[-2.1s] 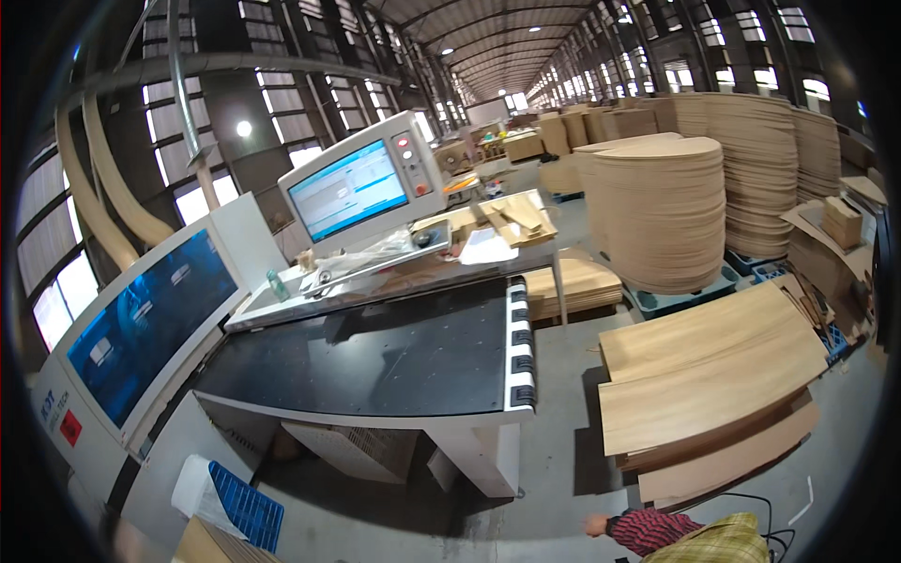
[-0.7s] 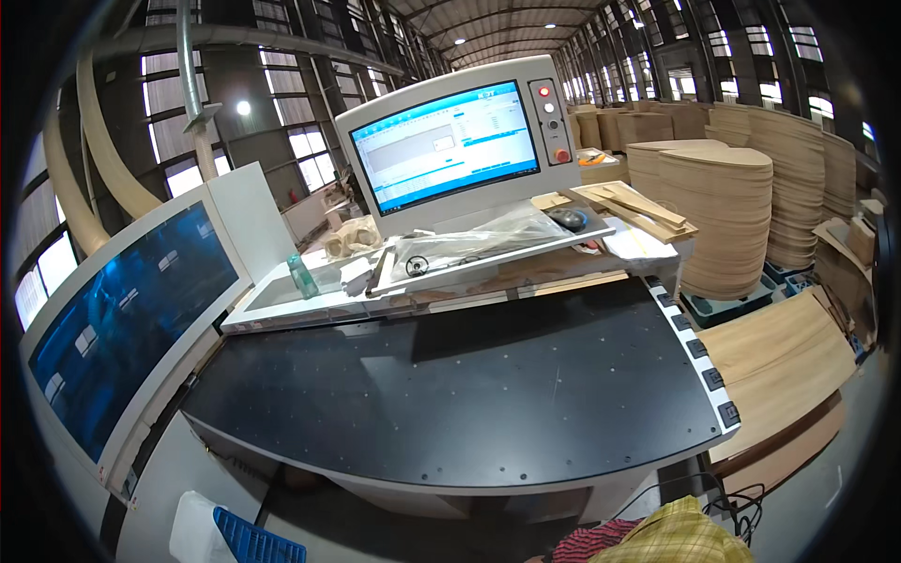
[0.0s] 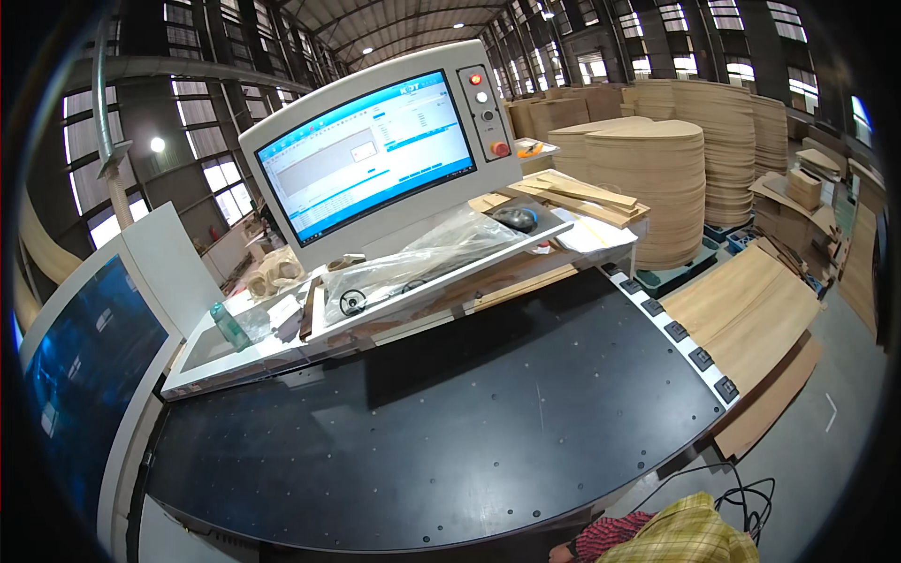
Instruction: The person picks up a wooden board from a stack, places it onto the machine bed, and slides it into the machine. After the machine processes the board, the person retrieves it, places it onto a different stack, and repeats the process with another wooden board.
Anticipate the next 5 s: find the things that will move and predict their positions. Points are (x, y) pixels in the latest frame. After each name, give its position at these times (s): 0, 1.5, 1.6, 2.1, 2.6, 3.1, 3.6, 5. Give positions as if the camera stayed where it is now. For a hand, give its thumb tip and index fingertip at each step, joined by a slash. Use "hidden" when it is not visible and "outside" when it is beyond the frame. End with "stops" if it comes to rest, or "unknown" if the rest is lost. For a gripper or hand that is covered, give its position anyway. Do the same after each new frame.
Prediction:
right hand: outside outside outside outside outside (600, 554)/(605, 555) (603, 548)/(608, 550) (566, 557)/(571, 557)

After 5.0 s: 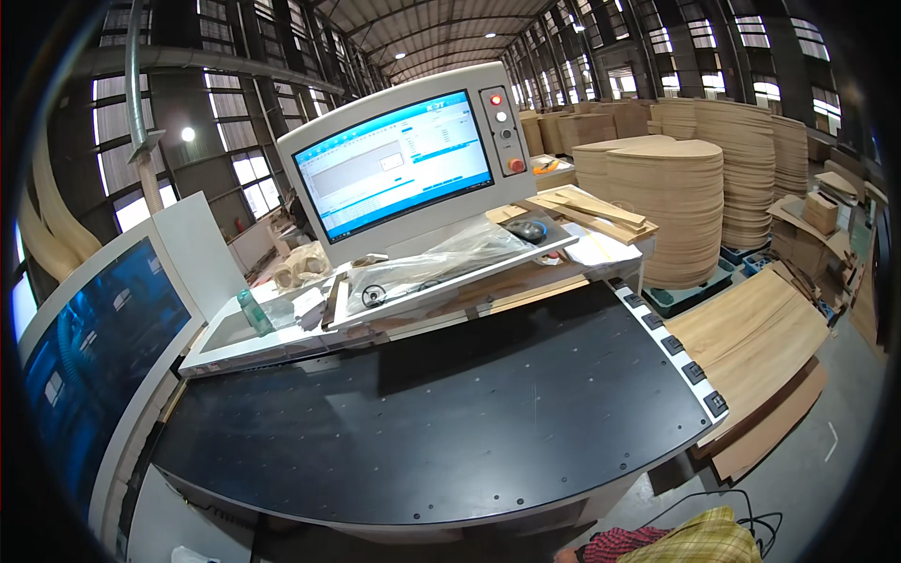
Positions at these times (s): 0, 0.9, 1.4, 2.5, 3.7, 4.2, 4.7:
long light wooden board with groove: hidden (181, 408) (181, 408) (181, 408) (181, 408) (213, 401) (215, 408)
left hand: outside outside outside outside (193, 479)/(195, 474) stops
right hand: (548, 559)/(554, 560) outside outside (253, 559)/outside (237, 434)/(234, 422) (273, 420)/(276, 409) (273, 432)/(281, 420)

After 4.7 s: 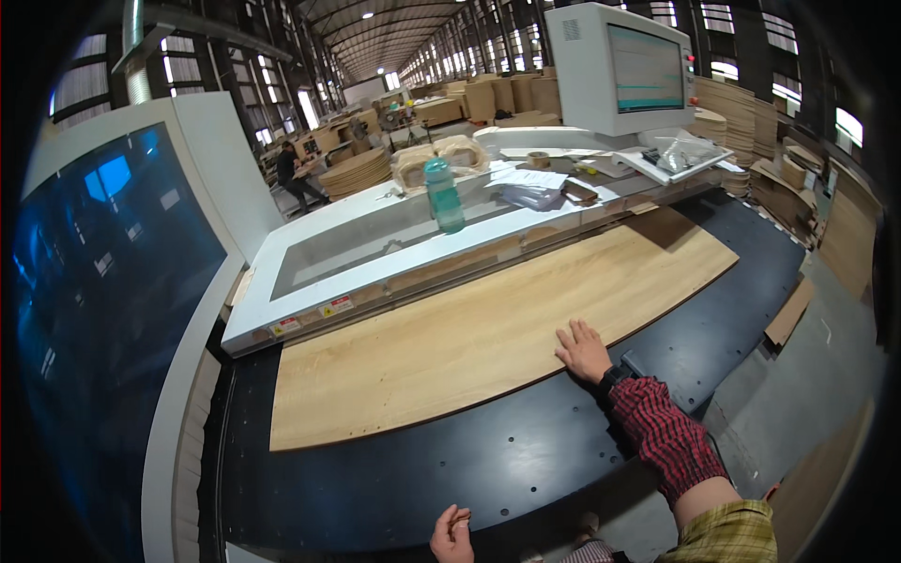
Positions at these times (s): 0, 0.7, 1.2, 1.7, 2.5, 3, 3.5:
long light wooden board with groove: (507, 335) (670, 425) (676, 456) (686, 473) hidden hidden hidden
left hand: (462, 521)/(457, 508) (522, 549)/(538, 536) outside outside (762, 419)/(755, 419) (828, 424)/(824, 435) unknown
right hand: (559, 351)/(562, 329) (656, 503)/(651, 484) (633, 383)/(640, 368) (680, 392)/(690, 386) unknown

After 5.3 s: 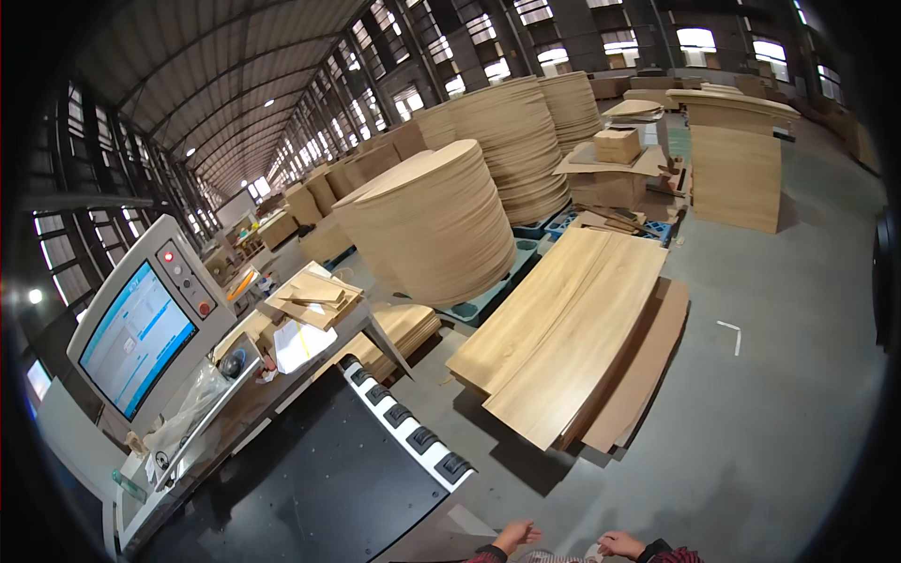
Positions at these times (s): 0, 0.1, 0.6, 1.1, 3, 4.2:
long light wooden board with groove: (591, 338) (591, 338) (591, 338) (580, 348) (462, 422) (379, 505)
left hand: (531, 524)/(534, 527) (532, 505)/(536, 508) (537, 465)/(539, 470) (536, 457)/(536, 465) (324, 518)/(334, 525) outside
right hand: (597, 541)/(593, 546) (606, 524)/(604, 531) (612, 482)/(612, 491) (617, 410)/(617, 416) (589, 376)/(575, 385) (439, 548)/(434, 540)

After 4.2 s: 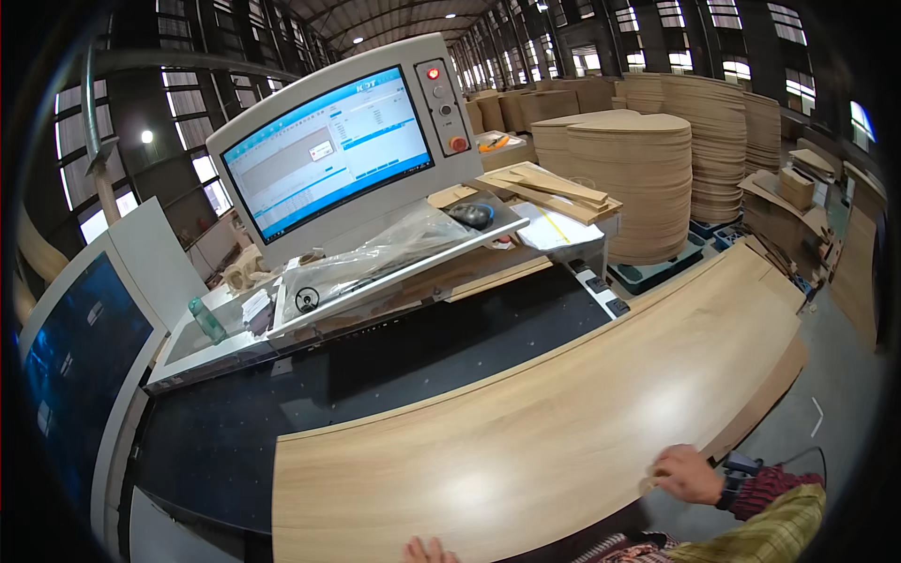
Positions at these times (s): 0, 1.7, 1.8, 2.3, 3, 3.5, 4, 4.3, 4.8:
long light wooden board with groove: (563, 429) (264, 439) (254, 439) (245, 424) stops
left hand: (452, 556)/(434, 541) (212, 498)/(201, 484) (204, 491)/(196, 478) (192, 470)/(186, 457) (183, 459)/(180, 449) unknown
right hand: (659, 483)/(657, 474) (272, 500)/(260, 481) (253, 490)/(246, 474) (256, 470)/(248, 450) (236, 453)/(229, 437) (223, 454)/(217, 437) stops

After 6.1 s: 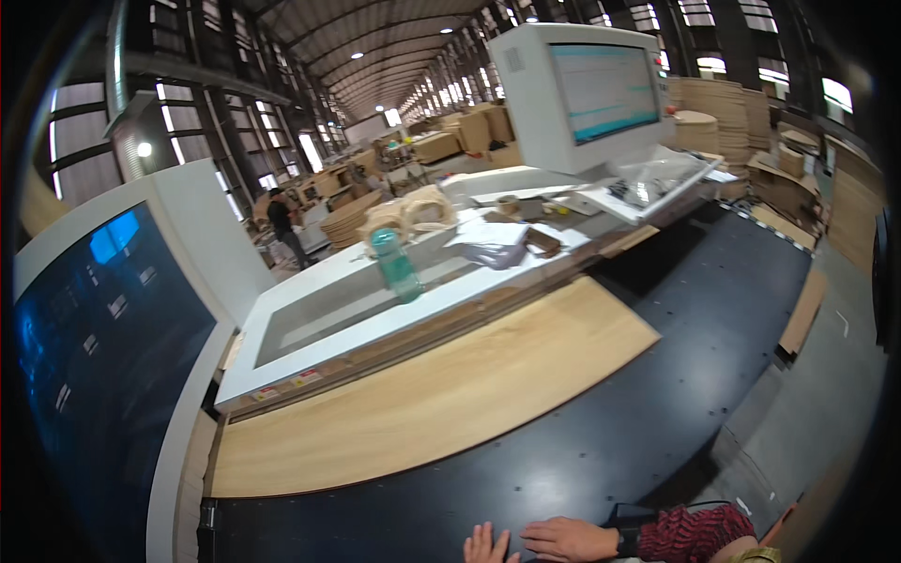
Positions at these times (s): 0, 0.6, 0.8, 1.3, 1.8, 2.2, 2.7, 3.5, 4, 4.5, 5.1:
left hand: (515, 556)/(503, 533) (720, 480)/(719, 485) (701, 469)/(697, 475) (764, 405)/(761, 411) (787, 379)/(784, 384) (804, 345)/(802, 346) unknown
right hand: (538, 555)/(528, 543) (728, 510)/(720, 511) (746, 483)/(738, 488) (783, 453)/(774, 460) (847, 397)/(838, 401) unknown

